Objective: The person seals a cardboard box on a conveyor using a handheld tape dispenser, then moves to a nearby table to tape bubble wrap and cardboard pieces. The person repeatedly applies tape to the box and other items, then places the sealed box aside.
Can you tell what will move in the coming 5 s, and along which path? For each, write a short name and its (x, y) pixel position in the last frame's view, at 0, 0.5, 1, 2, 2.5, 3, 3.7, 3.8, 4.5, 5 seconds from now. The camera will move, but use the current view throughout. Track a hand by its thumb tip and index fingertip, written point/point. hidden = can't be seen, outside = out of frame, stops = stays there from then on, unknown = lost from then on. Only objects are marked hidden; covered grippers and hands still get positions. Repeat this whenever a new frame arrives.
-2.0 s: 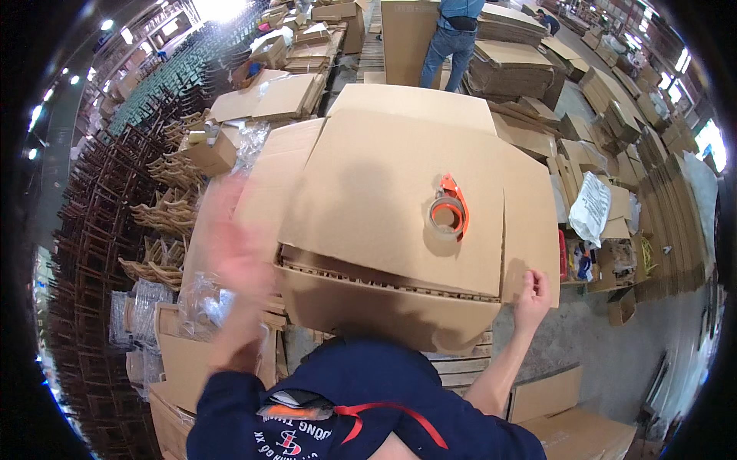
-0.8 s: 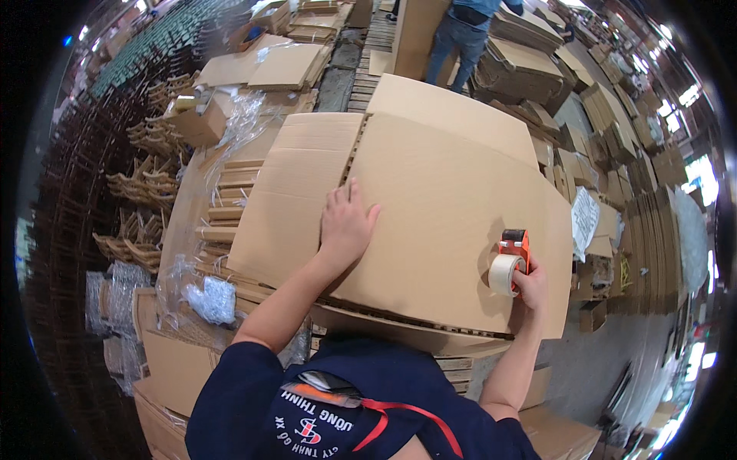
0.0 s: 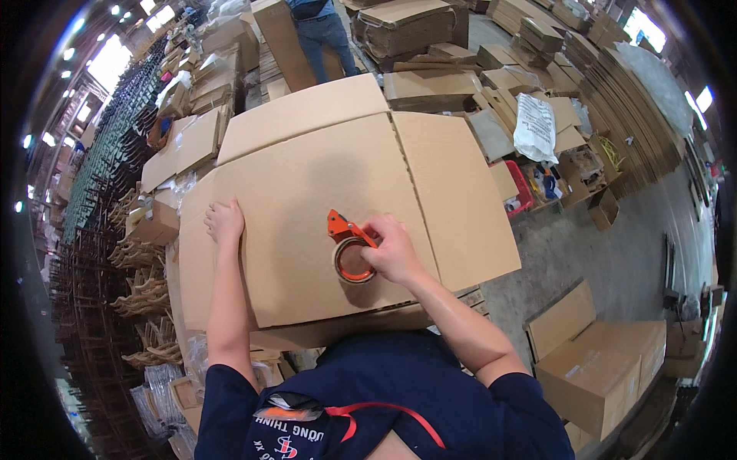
large brown cardboard box: (334, 219) (330, 220) (344, 225) (314, 230) (310, 219) (297, 243) (290, 257) (289, 266) (303, 240) (302, 253)
orange handheld tape dispenser: (351, 247) (422, 239) (491, 296) (293, 149) (275, 159) (263, 171) (265, 180) (260, 190) (289, 155) (276, 170)
left hand: (230, 197)/(213, 203) (251, 190)/(233, 183) (255, 209)/(236, 195) (249, 274)/(235, 241) (258, 283)/(242, 249) (235, 301)/(210, 294) (211, 321)/(195, 341) (186, 350)/(200, 334) (304, 293)/(281, 255) (337, 319)/(349, 279)
right hand: (365, 247)/(366, 234) (403, 247)/(397, 222) (486, 293)/(481, 280) (303, 159)/(307, 143) (290, 187)/(296, 165) (289, 172)/(292, 156) (292, 172)/(292, 158) (285, 180)/(285, 168) (312, 162)/(319, 149) (315, 157)/(319, 141)

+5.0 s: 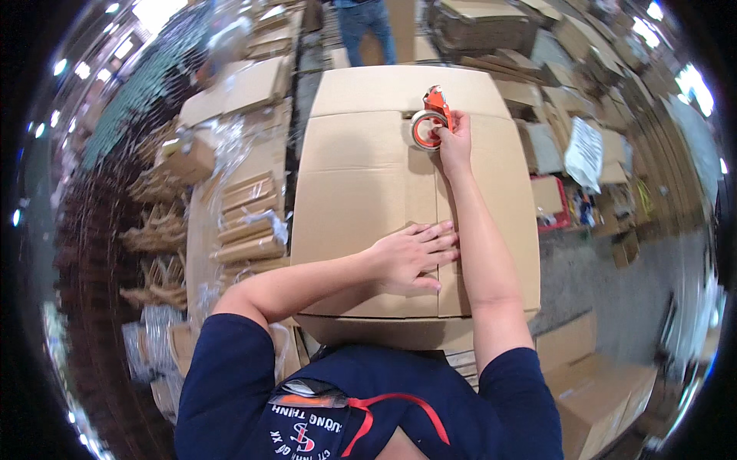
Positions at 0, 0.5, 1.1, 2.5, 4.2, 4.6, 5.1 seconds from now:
large brown cardboard box: (412, 213) (408, 257) (388, 308) (415, 222) (412, 250) (415, 246) (408, 251)
orange handheld tape dispenser: (432, 121) (494, 396) (496, 440) (432, 255) (460, 140) (477, 132) (464, 182)
left hand: (440, 286)/(458, 248) (444, 289)/(465, 258) (435, 290)/(457, 267) (372, 223)/(363, 178) (393, 152)/(375, 158) (399, 136)/(384, 142) (417, 151)/(417, 143)
right hand: (441, 124)/(447, 111) (501, 395)/(505, 383) (496, 435)/(510, 411) (427, 261)/(433, 231) (466, 151)/(461, 145) (473, 146)/(480, 126) (481, 184)/(480, 169)

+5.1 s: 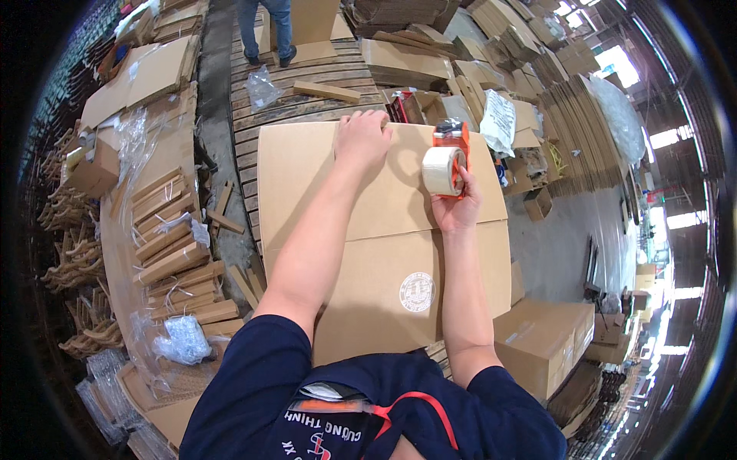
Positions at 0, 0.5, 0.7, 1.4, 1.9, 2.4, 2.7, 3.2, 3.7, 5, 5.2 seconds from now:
large brown cardboard box: (386, 233) (376, 242) (384, 247) (400, 249) (398, 259) (356, 287) (328, 316) (341, 305) (400, 268) (402, 258) (409, 268)
orange handheld tape dispenser: (447, 161) (404, 134) (415, 135) (440, 346) (414, 371) (437, 332) (226, 296) (273, 274) (464, 323) (482, 263) (492, 262)
left hand: (391, 128)/(388, 119) (378, 118)/(366, 94) (377, 102)/(359, 84) (385, 106)/(359, 89) (389, 112)/(374, 103) (361, 287)/(331, 240) (363, 286)/(326, 237) (376, 286)/(353, 255) (358, 275)/(328, 242) (419, 216)/(377, 203) (433, 225)/(394, 211)
right hand: (467, 164)/(461, 148) (414, 120)/(417, 113) (403, 125)/(412, 124) (443, 370)/(443, 348) (422, 385)/(418, 376) (458, 356)/(443, 335) (226, 293)/(217, 280) (260, 286)/(258, 274) (509, 313)/(483, 312) (490, 256)/(484, 251) (501, 257)/(495, 254)

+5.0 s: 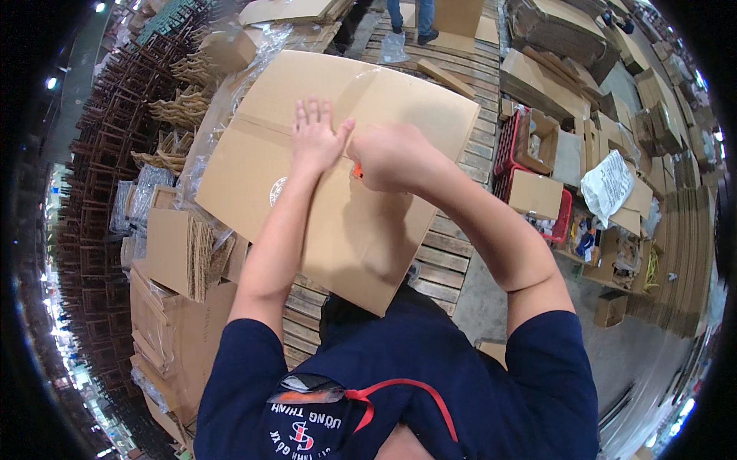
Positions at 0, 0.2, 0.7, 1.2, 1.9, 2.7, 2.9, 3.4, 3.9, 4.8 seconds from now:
large brown cardboard box: (340, 167) (336, 174) (334, 177) (345, 175) (345, 180) (342, 189) (342, 189) (342, 189) (325, 193) (336, 190)
orange handheld tape dispenser: (359, 170) (373, 177) (469, 226) (454, 223) (480, 156) (456, 267) (394, 282) (431, 299) (394, 291) (427, 299)
left hand: (349, 117)/(319, 93) (351, 125)/(321, 98) (354, 135)/(326, 101) (431, 207)/(438, 161) (428, 210)/(414, 161) (460, 146)/(469, 147) (440, 98)/(466, 110) (452, 178)/(455, 154) (406, 221)/(407, 183) (400, 307)/(390, 299)
right hand: (373, 168)/(373, 162) (391, 182)/(388, 175) (486, 243)/(480, 233) (471, 229)/(466, 228) (497, 169)/(488, 161) (479, 281)/(465, 269) (412, 299)/(406, 287) (448, 321)/(438, 308) (415, 314)/(411, 309) (438, 294)/(437, 290)

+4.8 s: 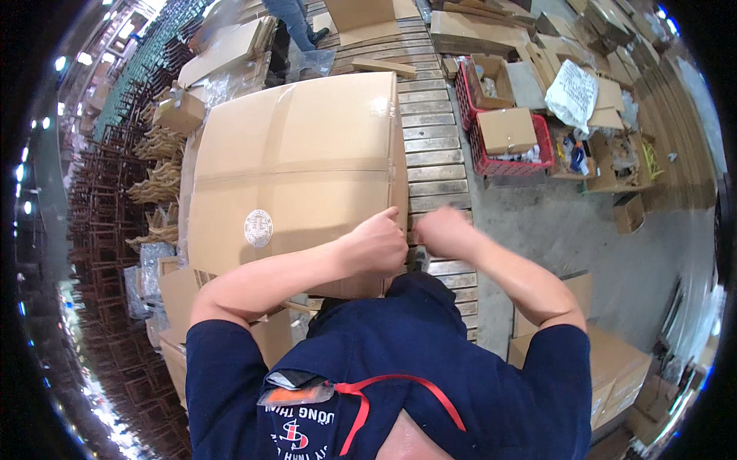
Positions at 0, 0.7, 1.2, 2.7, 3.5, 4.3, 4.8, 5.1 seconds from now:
large brown cardboard box: (299, 178) (271, 192) (265, 196) (312, 205) (332, 205) (319, 197) (288, 186) (274, 207)
orange handheld tape dispenser: (419, 245) (393, 88) (387, 121) (391, 336) (459, 366) (482, 363) (489, 319) (493, 291)
left hand: (393, 259)/(381, 255) (346, 258)/(357, 232) (339, 264)/(351, 234) (397, 302)/(390, 293) (391, 134)/(397, 116) (397, 86)/(390, 84) (448, 237)/(455, 208) (376, 250)/(362, 213)
right hand: (427, 235)/(426, 232) (382, 78)/(394, 73) (382, 117)/(393, 107) (393, 368)/(399, 367) (462, 355)/(465, 358) (483, 352)/(478, 350) (473, 338)/(475, 339) (489, 281)/(497, 281)

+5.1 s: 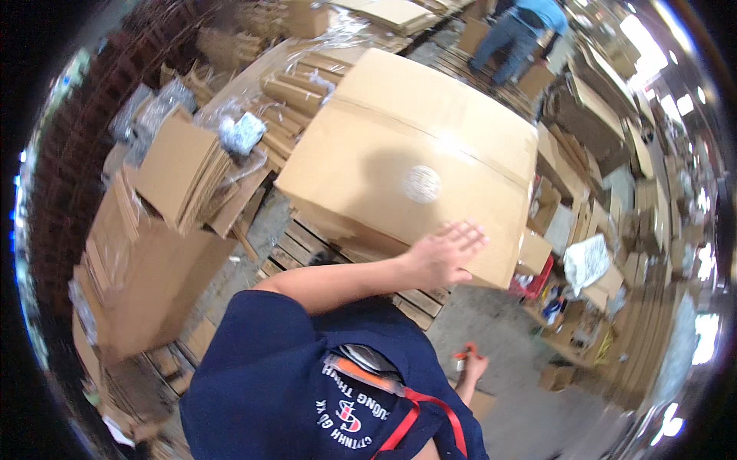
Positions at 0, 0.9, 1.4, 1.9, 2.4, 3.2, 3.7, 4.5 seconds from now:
large brown cardboard box: (415, 167) (345, 173) (340, 156) (361, 140) (368, 144) (374, 158) (385, 141) (353, 79)
orange handheld tape dispenser: (465, 356) (293, 140) (314, 139) (312, 29) (370, 48) (344, 62) (398, 13) (335, 62)
left hand: (470, 267)/(486, 235) (320, 179)/(316, 164) (315, 178)/(321, 145) (345, 107)/(342, 105) (369, 101)/(344, 96) (378, 103)/(361, 108) (381, 97)/(369, 91) (321, 48)/(327, 33)
right hand: (469, 347)/(473, 351) (285, 144)/(293, 140) (313, 140)/(320, 139) (316, 26)/(313, 32) (374, 41)/(373, 44) (339, 58)/(340, 62) (400, 7)/(402, 6) (363, 69)/(366, 70)

